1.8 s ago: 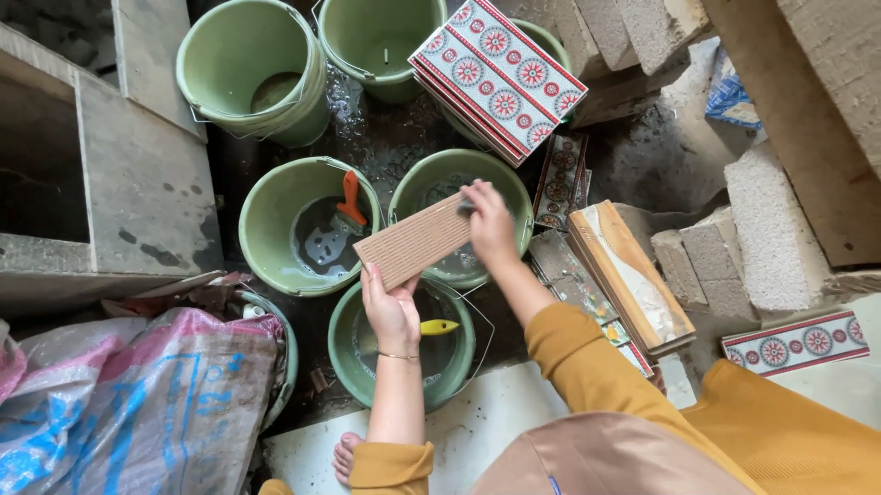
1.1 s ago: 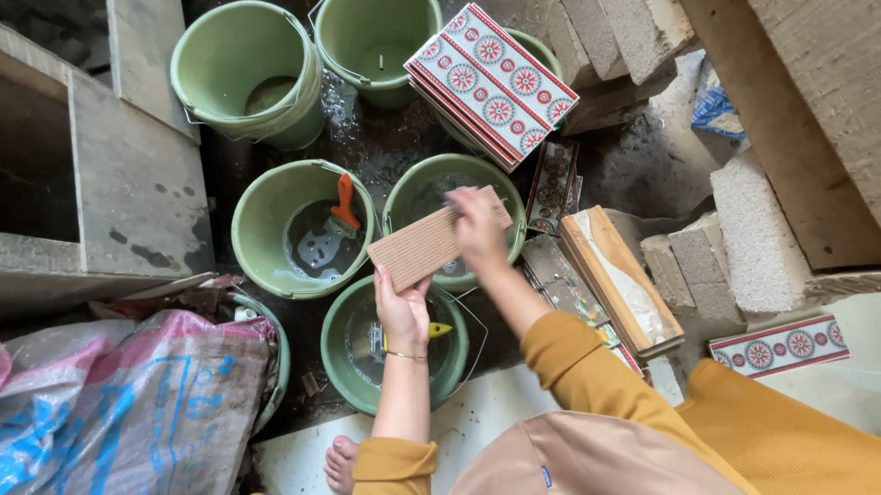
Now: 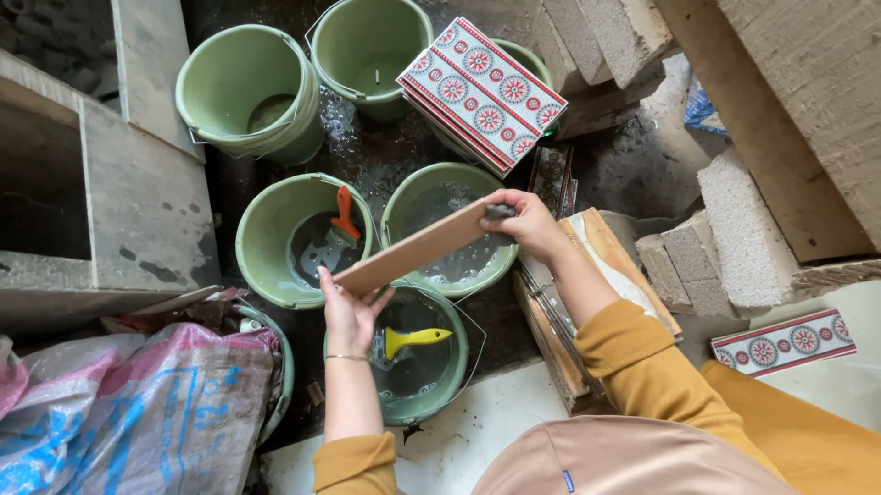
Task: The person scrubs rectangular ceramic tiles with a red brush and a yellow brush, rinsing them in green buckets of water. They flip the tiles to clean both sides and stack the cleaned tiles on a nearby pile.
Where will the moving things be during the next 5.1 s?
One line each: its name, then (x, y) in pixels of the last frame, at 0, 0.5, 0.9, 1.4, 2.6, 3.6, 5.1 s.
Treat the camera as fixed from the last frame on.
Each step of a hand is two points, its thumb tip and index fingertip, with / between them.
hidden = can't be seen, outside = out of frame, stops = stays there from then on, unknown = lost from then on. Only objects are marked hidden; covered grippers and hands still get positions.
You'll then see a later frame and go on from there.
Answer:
red and white patterned tile: (416, 249) (429, 249) (409, 254) (406, 255) (417, 250) (394, 244) (433, 251)
grey scrubbing cloth: (498, 212) (509, 215) (476, 223) (438, 258) (483, 194) hidden hidden
left hand: (315, 269)/(357, 262) (371, 280)/(351, 267) (361, 274)/(337, 249) (379, 270)/(364, 249) (344, 277)/(356, 251) (338, 280)/(341, 257) (376, 280)/(391, 262)
right hand: (479, 232)/(481, 207) (494, 229)/(481, 208) (494, 244)/(471, 210) (439, 267)/(430, 251) (460, 190)/(472, 191) (450, 270)/(432, 262) (441, 232)/(422, 219)

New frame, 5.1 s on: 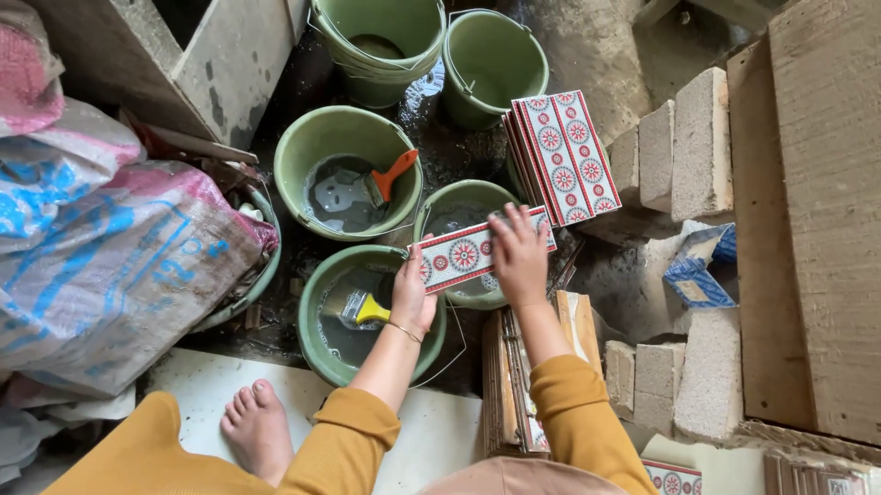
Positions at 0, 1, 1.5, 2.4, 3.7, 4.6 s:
red and white patterned tile: (479, 249) (476, 245) (487, 244) (469, 238) (451, 253) (446, 244)
left hand: (415, 243)/(430, 236) (410, 236)/(425, 226) (417, 242)/(434, 230) (410, 217)/(421, 207) (453, 224)/(454, 220) (440, 224)/(450, 224)
right hand: (495, 238)/(488, 218) (483, 224)/(478, 208) (549, 236)/(581, 230) (506, 284)/(529, 253) (460, 263)/(472, 254) (462, 242)/(457, 220)

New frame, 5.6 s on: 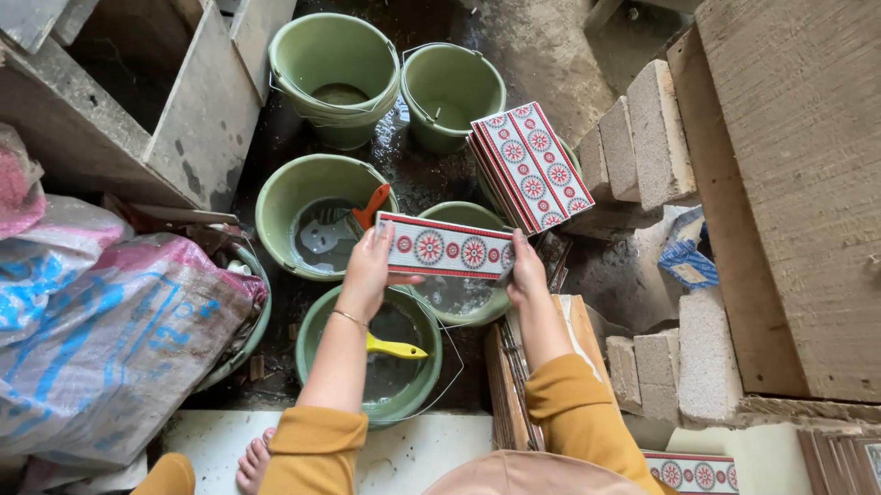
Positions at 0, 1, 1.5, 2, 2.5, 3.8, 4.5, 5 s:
red and white patterned tile: (447, 249) (477, 219) (500, 198) (493, 221) (491, 231) (545, 154) stops
left hand: (391, 224)/(401, 229) (406, 206)/(420, 211) (439, 196)/(438, 174) (438, 219)/(431, 195) (426, 208)/(419, 208) (532, 228)/(523, 192) (526, 223)/(515, 189) (529, 221)/(518, 188)
right hand: (517, 230)/(507, 235) (554, 236)/(564, 225) (581, 220)/(580, 199) (572, 234)/(571, 218) (568, 222)/(567, 212) (550, 214)/(561, 202) (525, 223)/(539, 182) (533, 224)/(542, 181)

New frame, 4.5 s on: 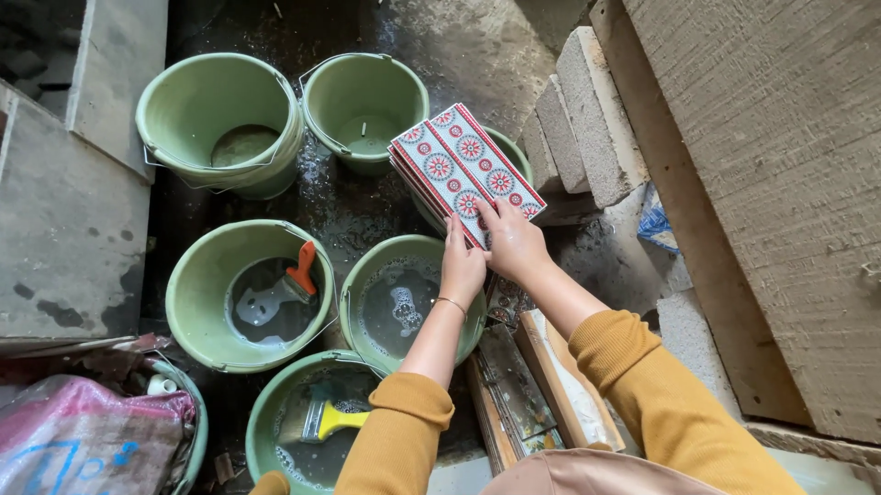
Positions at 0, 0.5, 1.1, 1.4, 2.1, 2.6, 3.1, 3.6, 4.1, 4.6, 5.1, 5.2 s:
dirty brown patterned tile: (511, 272) (511, 272) (511, 272) (511, 272) (511, 272) (520, 260) (516, 260) (521, 261) (544, 297) (507, 333) (408, 291) (367, 275)
left hand: (474, 254)/(455, 216) (477, 251)/(458, 214) (541, 375)/(530, 333) (505, 398)/(489, 367) (505, 356)/(500, 321) (510, 355)/(506, 326) (519, 394)/(517, 369) (526, 399)/(528, 373) (521, 372)/(502, 319) (492, 373)/(495, 354) (383, 319)/(387, 298) (344, 309)/(347, 277)
right hand: (473, 254)/(479, 203) (483, 253)/(481, 202) (542, 336)/(545, 318) (528, 345)/(527, 328) (489, 299)/(482, 289) (499, 295)/(498, 299) (492, 286)/(495, 291) (514, 283)/(521, 287) (566, 279)/(548, 289) (550, 313)/(527, 303) (410, 307)/(406, 290) (370, 292)/(367, 274)

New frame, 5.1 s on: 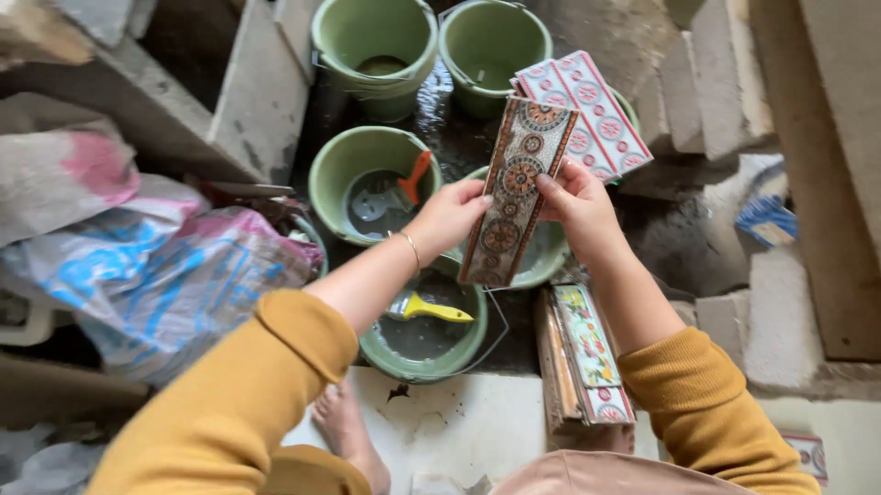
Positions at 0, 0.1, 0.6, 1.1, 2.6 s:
dirty brown patterned tile: (515, 191) (479, 168) (362, 144) (349, 163) (361, 162)
red-orange handled brush: (412, 182) (411, 183) (411, 189) (410, 196) (376, 208)
left hand: (496, 199)/(501, 186) (471, 177)/(476, 156) (358, 122)/(313, 79) (340, 149)/(335, 141) (356, 144)/(364, 151)
right hand: (533, 173)/(531, 162) (503, 154)/(502, 143) (381, 140)/(382, 122) (421, 197)/(421, 197) (379, 211)/(381, 205)

